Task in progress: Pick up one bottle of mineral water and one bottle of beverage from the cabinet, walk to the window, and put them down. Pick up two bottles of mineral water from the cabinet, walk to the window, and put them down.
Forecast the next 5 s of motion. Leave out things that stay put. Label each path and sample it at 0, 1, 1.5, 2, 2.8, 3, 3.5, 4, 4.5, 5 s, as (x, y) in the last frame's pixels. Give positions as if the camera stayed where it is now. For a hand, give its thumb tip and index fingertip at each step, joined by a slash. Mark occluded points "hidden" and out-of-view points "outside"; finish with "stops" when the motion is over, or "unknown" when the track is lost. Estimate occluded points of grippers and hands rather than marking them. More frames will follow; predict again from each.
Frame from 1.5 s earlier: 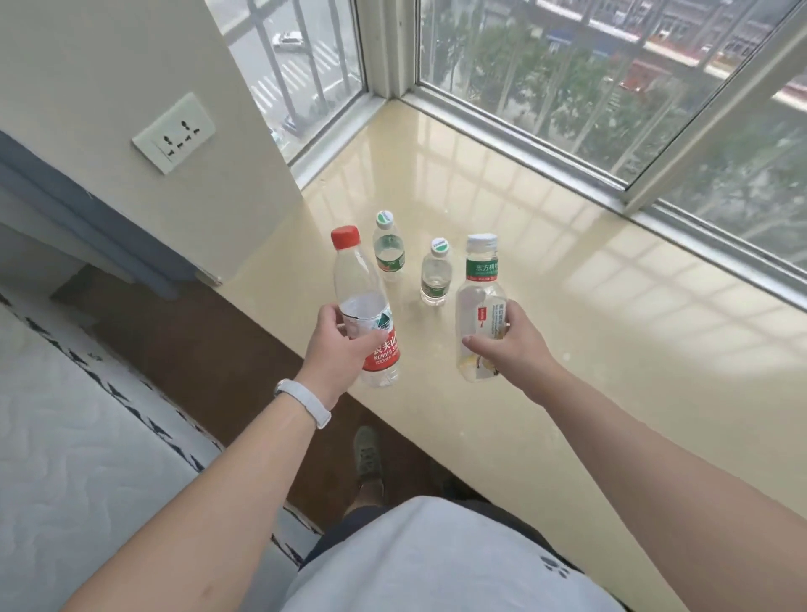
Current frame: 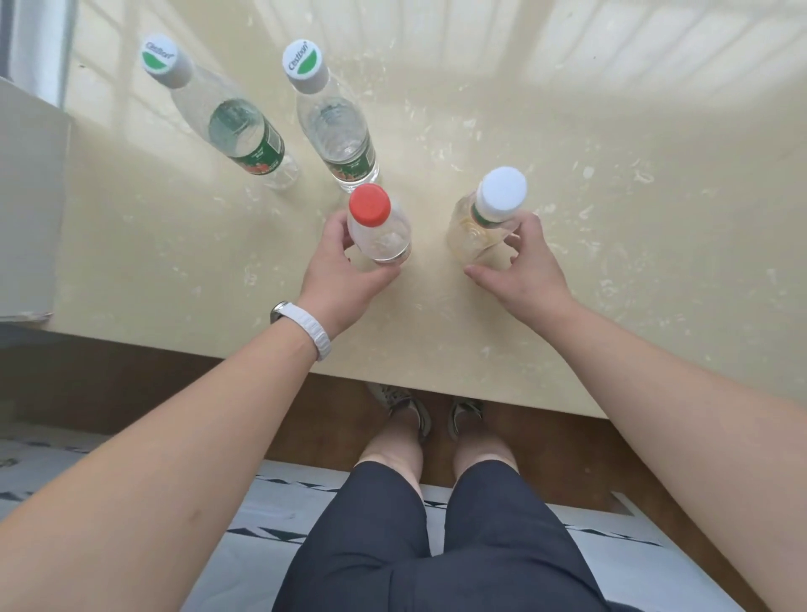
red-capped water bottle: (381, 232) (414, 309) (414, 309) (414, 309) hidden hidden hidden hidden hidden hidden
white-capped beverage bottle: (483, 225) (570, 281) (570, 281) (570, 281) hidden hidden hidden hidden hidden hidden
left hand: (407, 257)/(367, 213) (374, 323)/(319, 191) (609, 441)/(562, 218) unknown
right hand: (468, 267)/(499, 220) (714, 280)/(718, 149) outside unknown

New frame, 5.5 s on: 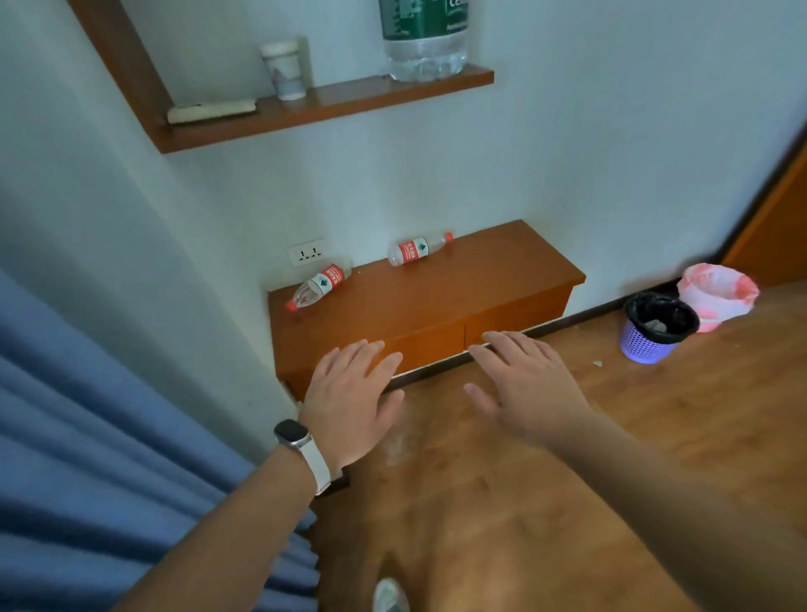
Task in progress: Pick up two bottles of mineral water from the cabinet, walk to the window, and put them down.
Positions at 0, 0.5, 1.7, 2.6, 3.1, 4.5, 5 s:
red-capped water bottle: (318, 286) (318, 286) (318, 286) (322, 286) (320, 288) (287, 299) (258, 370)
red-capped water bottle: (419, 249) (419, 249) (419, 249) (420, 247) (428, 256) (348, 269) (311, 318)
left hand: (401, 397)/(394, 363) (365, 299)/(362, 280) (342, 260)/(338, 249) (330, 281)/(317, 273) (330, 284)/(315, 275) (299, 286)/(279, 289) (274, 351)/(244, 361)
right hand: (461, 384)/(464, 343) (418, 292)/(426, 272) (382, 240)/(385, 233) (411, 254)/(405, 237) (417, 260)/(407, 244) (337, 268)/(331, 257) (300, 321)/(286, 309)

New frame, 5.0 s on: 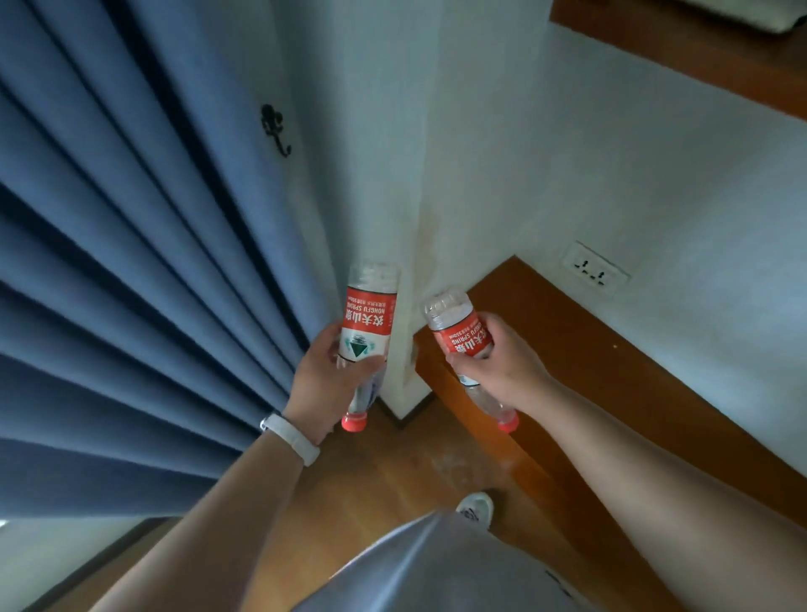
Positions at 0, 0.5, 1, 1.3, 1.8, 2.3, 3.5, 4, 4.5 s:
red-capped water bottle: (364, 343) (159, 443) (8, 543) outside outside outside hidden hidden hidden
red-capped water bottle: (469, 357) (286, 428) (132, 465) (4, 507) outside outside hidden outside hidden
left hand: (382, 354)/(358, 326) (176, 462)/(149, 434) (36, 548)/outside outside outside outside unknown
right hand: (443, 356)/(460, 320) (276, 422)/(283, 385) (139, 465)/(138, 428) (21, 516)/(7, 478) outside outside unknown

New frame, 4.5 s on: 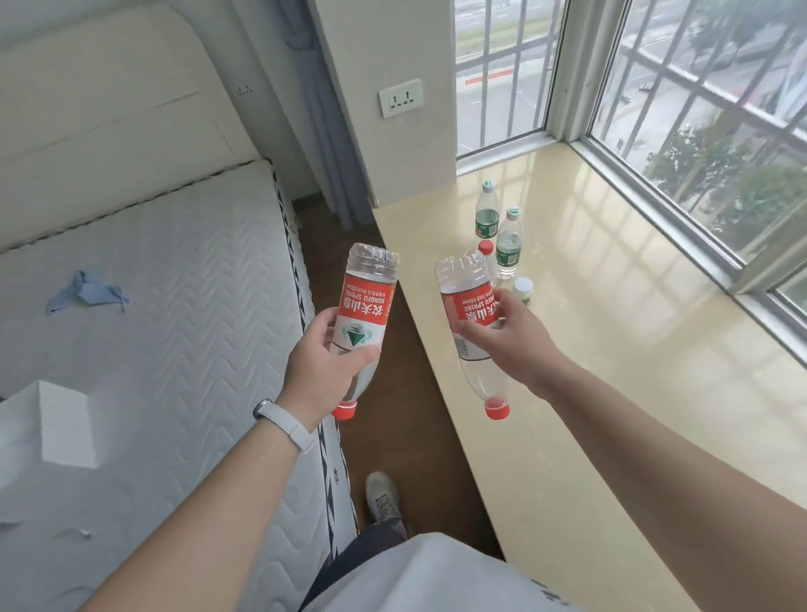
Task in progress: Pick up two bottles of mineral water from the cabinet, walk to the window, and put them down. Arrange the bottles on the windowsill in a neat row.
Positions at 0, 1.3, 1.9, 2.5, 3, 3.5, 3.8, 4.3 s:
red-capped water bottle: (359, 328) (307, 189) (367, 157) (408, 175) (433, 217) (442, 234) stops
red-capped water bottle: (475, 332) (382, 197) (423, 185) (435, 210) (448, 258) (457, 277) (455, 266) (448, 267)
left hand: (376, 343)/(353, 313) (307, 193)/(301, 179) (367, 159)/(365, 147) (405, 172)/(408, 162) (429, 215)/(433, 208) (440, 233)/(442, 224) (437, 227)/(444, 217) (440, 199)/(458, 190)
right hand: (453, 320)/(467, 301) (359, 179)/(374, 172) (406, 168)/(420, 162) (418, 187)/(439, 188) (436, 234)/(453, 240) (445, 254)/(472, 263) (447, 246)/(469, 252) (456, 215)/(478, 215)

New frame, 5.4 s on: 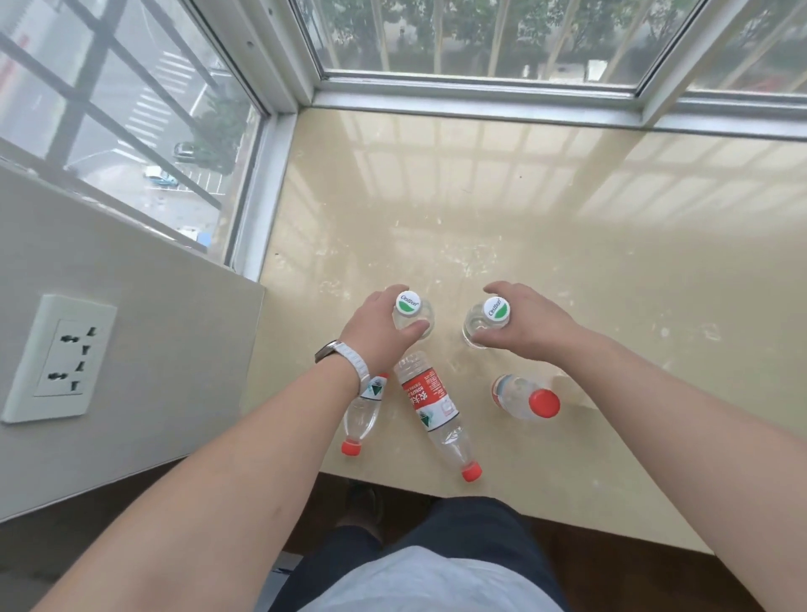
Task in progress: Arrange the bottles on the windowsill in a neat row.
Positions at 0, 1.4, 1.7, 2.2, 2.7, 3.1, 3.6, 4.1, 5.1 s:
red-capped water bottle: (521, 397) (521, 397) (521, 397) (521, 397) (521, 397) (521, 397) (521, 397) (521, 397) (504, 379)
white-capped beverage bottle: (611, 388) (611, 388) (611, 388) (611, 388) (611, 388) (611, 388) (611, 388) (611, 388) (591, 367)
green-label water bottle: (412, 317) (240, 334) (227, 328) (227, 331) (236, 335) stops
green-label water bottle: (485, 322) (277, 291) (256, 293) (244, 291) stops
left hand: (424, 320)/(410, 291) (234, 335)/(225, 332) (221, 330)/(213, 325) (221, 328)/(208, 329) (212, 363)/(176, 333) (288, 383)/(277, 337) (450, 428)/(458, 381) (517, 440)/(531, 385) (502, 375)/(502, 356)
right hand: (475, 336)/(486, 287) (253, 294)/(260, 273) (234, 305)/(232, 280) (224, 311)/(215, 277) (275, 306)/(273, 270) (343, 344)/(349, 296) (537, 424)/(553, 386) (619, 440)/(643, 398) (589, 378)/(605, 351)

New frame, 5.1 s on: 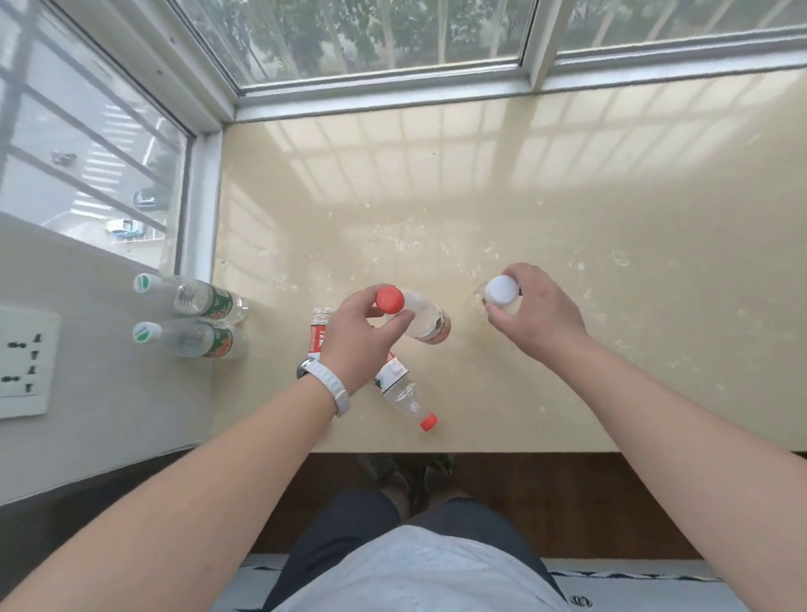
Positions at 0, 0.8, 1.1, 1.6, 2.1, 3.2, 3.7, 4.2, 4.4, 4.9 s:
red-capped water bottle: (419, 318) (184, 413) (176, 431) (170, 429) (171, 433) (179, 440) stops
white-capped beverage bottle: (497, 297) (231, 339) (188, 374) (168, 388) (181, 390) (186, 381) (193, 382) stops
left hand: (408, 311)/(402, 293) (156, 417)/(146, 408) (149, 437)/(141, 430) (140, 431)/(134, 427) (142, 434)/(139, 432) (159, 444)/(132, 443) (192, 504)/(172, 479) (285, 460)/(272, 426) (307, 437)/(301, 403) (336, 410)/(315, 370)
right hand: (491, 303)/(503, 279) (212, 357)/(211, 323) (171, 397)/(164, 367) (149, 402)/(137, 372) (149, 403)/(144, 378) (154, 400)/(151, 364) (210, 406)/(222, 369) (319, 411)/(326, 374) (365, 416)/(369, 382) (400, 420)/(409, 374)

